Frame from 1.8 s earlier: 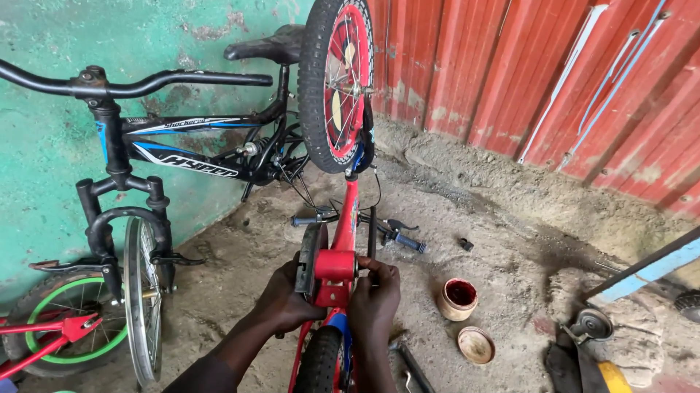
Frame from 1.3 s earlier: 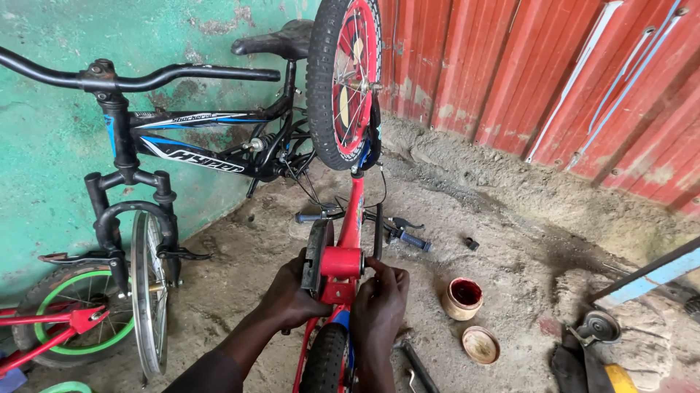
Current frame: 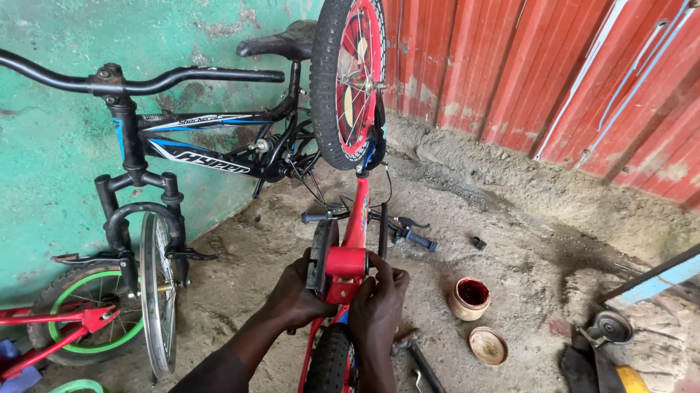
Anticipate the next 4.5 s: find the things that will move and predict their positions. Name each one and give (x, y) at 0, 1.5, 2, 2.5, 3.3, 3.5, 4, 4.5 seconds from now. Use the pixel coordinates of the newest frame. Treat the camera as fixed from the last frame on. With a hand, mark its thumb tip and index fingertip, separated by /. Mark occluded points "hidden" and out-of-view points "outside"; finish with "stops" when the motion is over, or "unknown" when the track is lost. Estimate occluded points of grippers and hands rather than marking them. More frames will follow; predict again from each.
left hand: (338, 310)/(332, 262) (335, 307)/(329, 259) (335, 309)/(330, 277) (306, 274)/(318, 261) (323, 317)/(322, 279) (335, 315)/(326, 271) (339, 303)/(338, 268) (337, 304)/(332, 266)
right hand: (372, 284)/(368, 258) (383, 287)/(371, 274) (386, 269)/(380, 262) (387, 258)/(381, 266) (386, 263)/(377, 252) (378, 271)/(373, 258) (377, 267)/(376, 257) (373, 275)/(371, 259)

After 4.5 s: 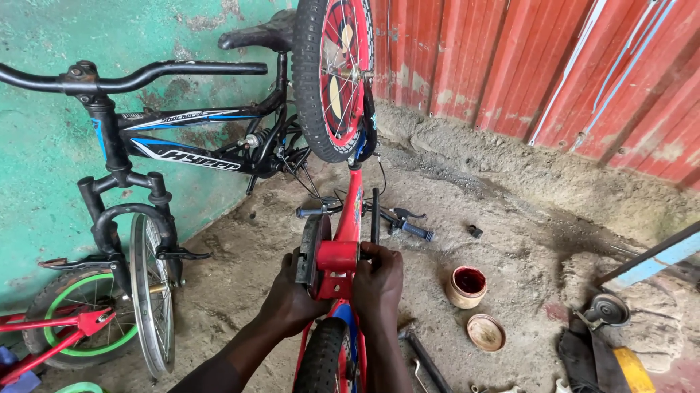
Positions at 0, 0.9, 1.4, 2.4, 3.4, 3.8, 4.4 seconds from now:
black bicycle crank: (373, 246) (373, 252) (373, 251) (373, 255) (372, 259) (367, 258) (374, 250)
left hand: (330, 297)/(324, 259) (328, 308)/(317, 265) (331, 309)/(306, 262) (300, 296)/(296, 258) (301, 240)/(296, 207) (297, 252)/(292, 215) (295, 281)/(304, 274)
right hand: (365, 267)/(363, 251) (378, 287)/(361, 271) (383, 287)/(371, 274) (376, 279)/(364, 260) (367, 276)/(366, 259) (396, 261)/(395, 251) (369, 276)/(359, 262)

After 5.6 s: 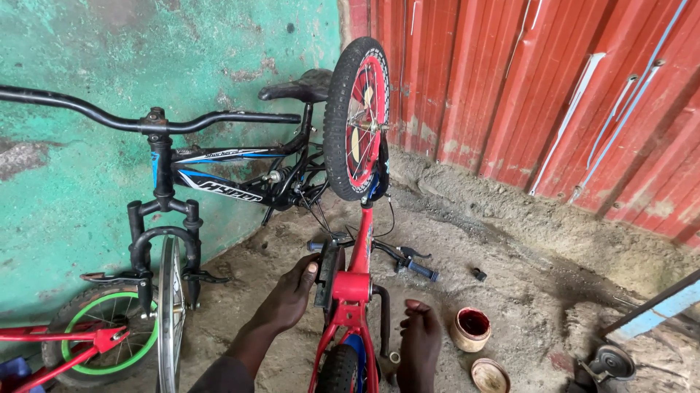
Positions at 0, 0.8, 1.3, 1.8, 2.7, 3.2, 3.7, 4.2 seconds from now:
left hand: (314, 266)/(322, 256) (277, 233)/(293, 236) (306, 266)/(316, 259) (318, 303)/(321, 310) (313, 258)/(318, 240) (271, 239)/(311, 271) (287, 252)/(309, 243) (298, 264)/(313, 302)
right hand: (415, 319)/(404, 305) (386, 305)/(376, 301) (400, 313)/(392, 303) (379, 315)/(371, 301) (410, 313)/(402, 304) (407, 311)/(400, 302) (434, 321)/(414, 310) (419, 325)/(404, 319)

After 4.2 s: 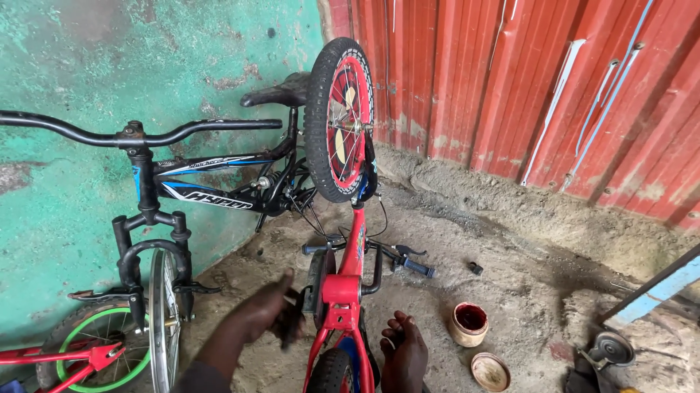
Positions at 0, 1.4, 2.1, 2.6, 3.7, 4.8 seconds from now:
left hand: (284, 267)/(303, 304) (299, 256)/(308, 247) (299, 254)/(307, 254) (294, 283)/(293, 288) (301, 316)/(303, 292) (288, 258)/(299, 248)
right hand: (413, 319)/(397, 314) (376, 329)/(374, 319) (374, 332)/(372, 323) (389, 332)/(389, 315) (379, 301)/(374, 280) (426, 304)/(417, 297)

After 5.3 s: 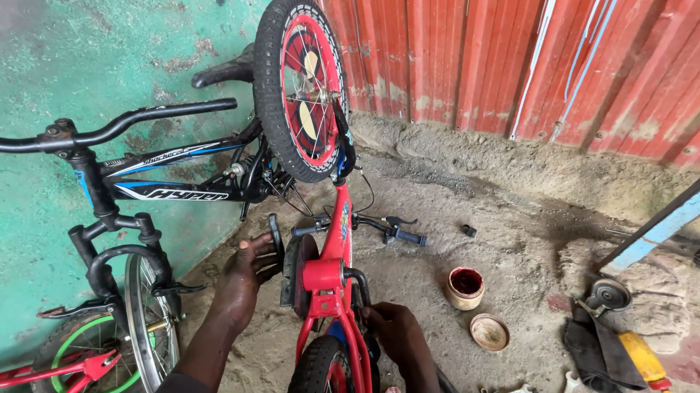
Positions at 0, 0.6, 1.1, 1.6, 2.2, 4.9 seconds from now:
left hand: (241, 243)/(274, 237) (283, 260)/(305, 280) (281, 259)/(290, 247) (284, 264)/(294, 252) (296, 269)/(306, 258) (172, 267)/(196, 256)
right hand: (366, 313)/(363, 320) (380, 280)/(367, 269) (371, 293)/(366, 293) (352, 291)/(356, 283) (346, 284)/(348, 270) unknown

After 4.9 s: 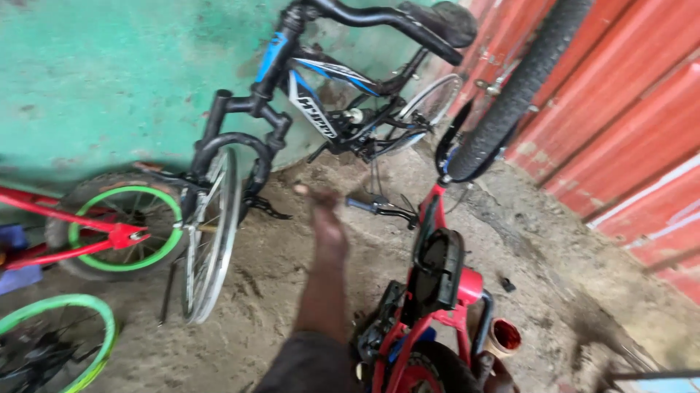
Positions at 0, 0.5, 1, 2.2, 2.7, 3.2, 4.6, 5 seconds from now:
small red bicycle: (459, 284) (459, 284) (459, 284) (459, 284) (424, 269) (450, 277) (471, 257) (478, 258)
black bicycle crank: hidden (499, 306) (480, 306) (514, 315) (514, 315) (514, 315) (489, 287) (495, 289)
left hand: (307, 193)/(327, 195) (460, 220)/(454, 226) (445, 223)/(440, 237) outside/(476, 361) unknown

